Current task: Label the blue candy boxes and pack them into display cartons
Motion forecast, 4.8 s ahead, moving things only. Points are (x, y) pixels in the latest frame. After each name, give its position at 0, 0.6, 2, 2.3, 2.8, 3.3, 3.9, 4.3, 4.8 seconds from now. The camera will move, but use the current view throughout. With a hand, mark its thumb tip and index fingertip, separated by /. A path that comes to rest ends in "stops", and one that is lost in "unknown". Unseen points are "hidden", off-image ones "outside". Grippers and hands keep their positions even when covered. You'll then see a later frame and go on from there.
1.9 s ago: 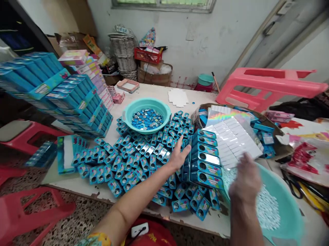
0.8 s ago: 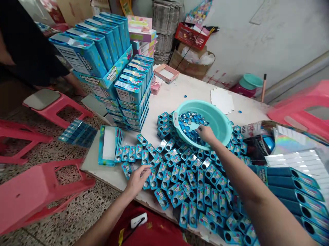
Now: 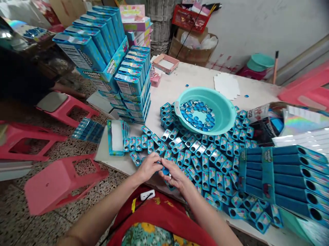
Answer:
handful of round blue caps: (166, 171) (156, 175) (141, 161) (138, 155) (145, 155) (144, 155) hidden hidden hidden
handful of round blue caps: hidden hidden hidden hidden hidden hidden hidden (200, 115) (188, 119)
left hand: (161, 165)/(164, 166) (137, 162)/(136, 158) (126, 148)/(125, 142) (136, 151)/(139, 147) (132, 146)/(132, 143) (143, 154)/(145, 155) (138, 147)/(138, 141) (138, 146)/(138, 142) (190, 122)/(185, 117)
right hand: (161, 159)/(158, 161) (152, 170)/(149, 167) (140, 156)/(138, 154) (135, 159)/(136, 150) (145, 149)/(143, 149) (142, 153)/(142, 146) (187, 123)/(197, 116) (193, 114)/(197, 116) (200, 105)/(194, 110)

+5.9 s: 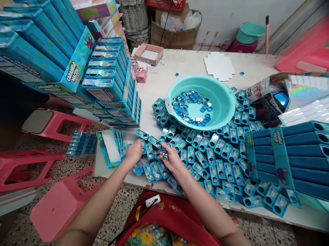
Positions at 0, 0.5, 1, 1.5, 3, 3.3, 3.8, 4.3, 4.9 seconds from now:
handful of round blue caps: (164, 154) (158, 155) (160, 152) (160, 156) (171, 169) (163, 166) (173, 171) (171, 178) (186, 175)
left hand: (143, 150)/(141, 146) (154, 151)/(153, 146) (145, 135)/(144, 131) (149, 136)/(146, 131) (157, 155)/(155, 150) (156, 162)/(157, 161) (150, 177)/(148, 167) (164, 173)/(164, 173) (158, 175)/(156, 167)
right hand: (162, 143)/(162, 143) (156, 145)/(155, 148) (156, 146)/(157, 148) (151, 153)/(153, 154) (168, 162)/(167, 159) (165, 162)/(165, 161) (174, 167)/(173, 166) (173, 172)/(171, 171) (180, 172)/(180, 170)

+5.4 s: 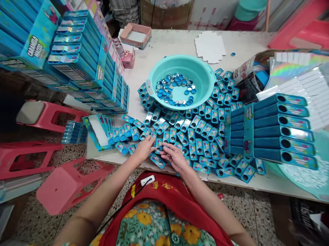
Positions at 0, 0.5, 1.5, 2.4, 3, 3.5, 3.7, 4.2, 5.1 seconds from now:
handful of round blue caps: (167, 153) (169, 153) (157, 146) (168, 144) (167, 154) (170, 153) (167, 152) (171, 153) (179, 162)
left hand: (155, 147)/(155, 142) (141, 138)/(142, 135) (156, 146)/(154, 146) (143, 126)/(142, 123) (154, 156)/(156, 157) (148, 150)/(148, 144) (157, 152)/(154, 145) (153, 142)/(153, 140) (159, 145)/(158, 146)
right hand: (164, 147)/(162, 144) (166, 147)/(165, 146) (151, 148)/(152, 139) (161, 140)/(161, 139) (166, 150)/(167, 148) (170, 149)/(167, 148) (167, 148)/(165, 145) (171, 146)/(169, 147) (177, 154)/(176, 152)

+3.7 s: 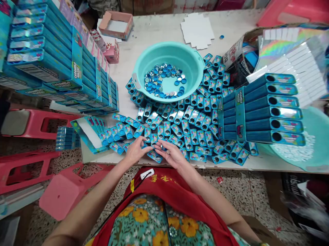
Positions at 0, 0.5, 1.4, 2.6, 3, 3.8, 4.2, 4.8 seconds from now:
handful of round blue caps: (162, 147) (165, 148) (175, 155) (170, 150) (180, 155) hidden hidden hidden
left hand: (152, 148)/(149, 142) (148, 138)/(147, 136) (154, 141)/(153, 142) (165, 151)/(168, 151) (158, 158)/(156, 151) (157, 158)/(156, 152) (156, 157)/(156, 152) (156, 141)/(153, 140)
right hand: (161, 143)/(159, 141) (165, 141)/(163, 142) (172, 148)/(170, 146) (173, 144)/(172, 140) (175, 152)/(177, 151) (164, 148)/(162, 142) (155, 94)/(154, 86) (160, 75)/(164, 85)

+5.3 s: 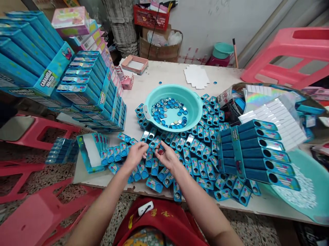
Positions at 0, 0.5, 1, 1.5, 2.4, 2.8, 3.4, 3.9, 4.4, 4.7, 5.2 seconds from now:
handful of round blue caps: (160, 151) (160, 152) (159, 150) (165, 150) (162, 154) (167, 150) (161, 154) (162, 156) (163, 153) (167, 156) (170, 155)
left hand: (147, 146)/(148, 147) (145, 142)/(140, 137) (146, 141)/(142, 137) (145, 141)/(142, 138) (151, 137)/(151, 135) unknown
right hand: (160, 140)/(159, 144) (157, 147)/(157, 147) (155, 146)/(155, 146) (161, 144)/(161, 146) (159, 153)/(159, 149) (170, 147)/(166, 148) (162, 151)/(159, 151) (162, 151)/(159, 152) (161, 147)/(160, 147) (165, 149)/(164, 149) (172, 153)/(170, 150)

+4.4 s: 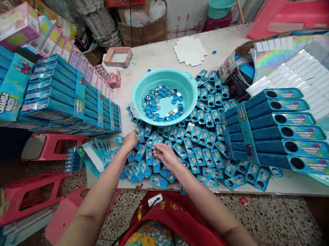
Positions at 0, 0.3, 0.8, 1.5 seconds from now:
handful of round blue caps: (159, 151) (163, 153) (166, 152) (170, 155)
left hand: (140, 137)/(137, 133) (141, 138)/(138, 134) (166, 151)/(168, 146) (151, 140)/(149, 138)
right hand: (156, 145)/(155, 145) (160, 146)/(160, 146) (167, 149)/(165, 147) (166, 155)/(167, 147)

